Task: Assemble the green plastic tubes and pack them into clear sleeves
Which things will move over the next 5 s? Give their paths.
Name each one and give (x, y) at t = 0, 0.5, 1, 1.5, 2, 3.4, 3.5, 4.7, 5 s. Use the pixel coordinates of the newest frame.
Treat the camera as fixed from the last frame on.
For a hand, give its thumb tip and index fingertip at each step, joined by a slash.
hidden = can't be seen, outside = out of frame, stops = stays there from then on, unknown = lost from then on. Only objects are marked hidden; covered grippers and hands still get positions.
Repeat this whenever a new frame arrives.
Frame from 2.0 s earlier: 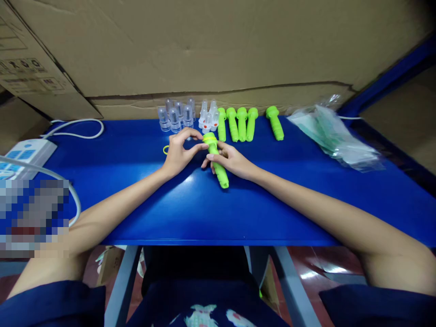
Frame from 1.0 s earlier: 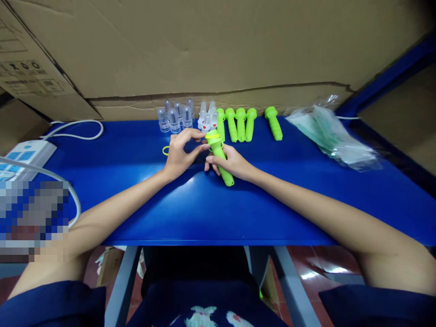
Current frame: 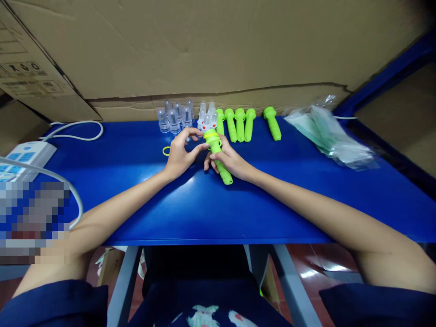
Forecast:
green plastic tube: (219, 156) (202, 148) (203, 149) (202, 153) (205, 155) (205, 152) (205, 152) (206, 156) (206, 157)
yellow rubber ring: (212, 138) (197, 129) (202, 130) (203, 133) (202, 135) (203, 132) (203, 132) (204, 137) (204, 137)
left hand: (208, 145)/(202, 137) (196, 132)/(191, 127) (199, 135)/(195, 128) (201, 138)/(197, 131) (202, 139)/(196, 134) (203, 138)/(196, 133) (203, 138)/(195, 133) (204, 140)/(198, 136) (204, 141)/(198, 136)
right hand: (206, 156)/(204, 142) (189, 141)/(196, 127) (198, 141)/(203, 132) (194, 145)/(200, 127) (196, 148)/(200, 129) (197, 145)/(202, 122) (196, 145)/(200, 123) stops

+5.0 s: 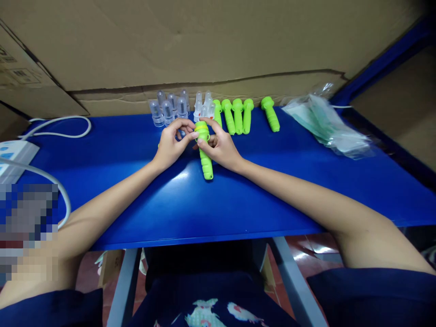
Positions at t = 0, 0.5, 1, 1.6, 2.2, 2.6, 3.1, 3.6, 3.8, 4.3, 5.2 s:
green plastic tube: (204, 151) (204, 150) (206, 144) (206, 143) (207, 143) (205, 140) (209, 147) (209, 141) stops
yellow rubber ring: (202, 130) (201, 128) (204, 122) (200, 123) (199, 123) (199, 120) (202, 127) (204, 121) stops
left hand: (202, 134)/(195, 129) (201, 133)/(193, 128) (201, 135)/(195, 129) (201, 136)/(193, 121) (201, 137)/(193, 121) (195, 132)/(191, 119) (195, 132)/(198, 126) (194, 136)/(200, 121) (194, 137)/(201, 123) (193, 140)/(202, 125) (200, 142)/(201, 126)
right hand: (195, 141)/(197, 118) (195, 140)/(196, 118) (197, 135)/(203, 110) (193, 139)/(198, 114) (192, 139)/(200, 120) (197, 129)/(194, 125) (193, 135)/(194, 122) (195, 132)/(199, 114) (195, 132)/(200, 114) (195, 133)/(200, 117) (197, 134)/(207, 115)

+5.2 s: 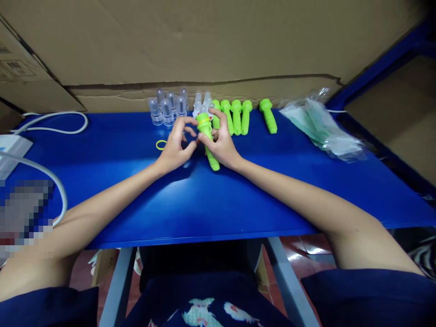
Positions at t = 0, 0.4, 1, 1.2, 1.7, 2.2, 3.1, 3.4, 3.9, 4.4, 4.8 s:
left hand: (199, 142)/(199, 125) (199, 141)/(198, 124) (193, 141)/(199, 127) (194, 141)/(200, 128) (197, 142)/(200, 119) (198, 140)/(199, 116) (200, 140)/(199, 117) (197, 141)/(199, 120) (197, 141)/(198, 125) (197, 141)/(202, 121) (194, 143)/(203, 122)
right hand: (195, 133)/(205, 115) (195, 133)/(207, 120) (195, 134)/(206, 122) (195, 134)/(207, 121) (198, 125)/(206, 119) (203, 121)/(201, 119) (205, 121)/(201, 119) (205, 123)/(201, 120) (202, 126)/(201, 122) stops

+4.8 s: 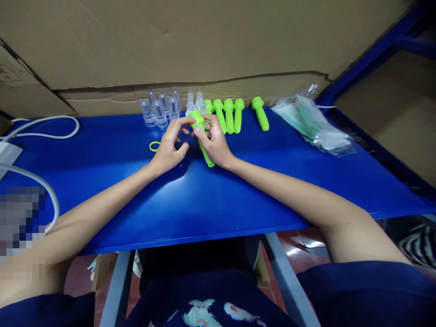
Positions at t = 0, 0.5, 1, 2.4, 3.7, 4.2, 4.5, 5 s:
green plastic tube: (202, 139) (202, 137) (204, 134) (207, 138) (206, 141) (231, 96) (245, 108) (253, 115)
yellow rubber ring: (197, 120) (197, 119) (201, 115) (201, 122) (202, 124) (242, 79) hidden hidden
left hand: (188, 144)/(195, 123) (191, 144)/(194, 120) (189, 149)/(196, 118) (189, 146)/(197, 122) (187, 147)/(201, 125) (189, 145)/(195, 118) (187, 146)/(197, 127) (175, 131)/(183, 124)
right hand: (194, 126)/(196, 117) (193, 127)/(195, 115) (200, 117)/(197, 117) (203, 107)/(188, 129) (201, 108)/(191, 132) (231, 74)/(231, 80) unknown

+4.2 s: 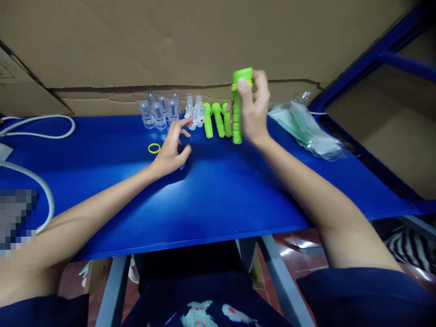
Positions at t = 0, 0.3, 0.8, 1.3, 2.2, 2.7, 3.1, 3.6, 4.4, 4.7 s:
green plastic tube: hidden (249, 116) (252, 120) (245, 124) (250, 119) stops
green plastic tube: (259, 118) (259, 118) hidden hidden (254, 108) (260, 118) (260, 106) (201, 133) (205, 159) (204, 159)
yellow rubber ring: (154, 148) (154, 148) (154, 149) (155, 149) (163, 145) (164, 145) (170, 140) (173, 131) (183, 144) (182, 142)
left hand: (188, 147)/(195, 121) (186, 148)/(197, 130) (175, 133)/(183, 126) (157, 147)/(163, 144) (162, 151)/(168, 145) (160, 151)/(171, 146) (168, 147)/(175, 138) (172, 134)/(173, 122) (189, 156)/(188, 137) (189, 153)/(186, 136)

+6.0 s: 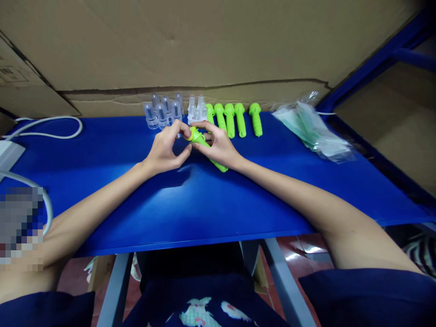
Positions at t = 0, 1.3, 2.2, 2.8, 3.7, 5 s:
left hand: (192, 150)/(190, 137) (191, 146)/(181, 140) (191, 146)/(181, 145) (195, 142)/(183, 145) (190, 137)/(183, 135) (187, 139)/(184, 142)
right hand: (186, 144)/(187, 126) (194, 142)/(186, 139) (191, 147)/(187, 137) (192, 138)/(191, 128) (193, 134)/(189, 139) (189, 146)/(191, 139)

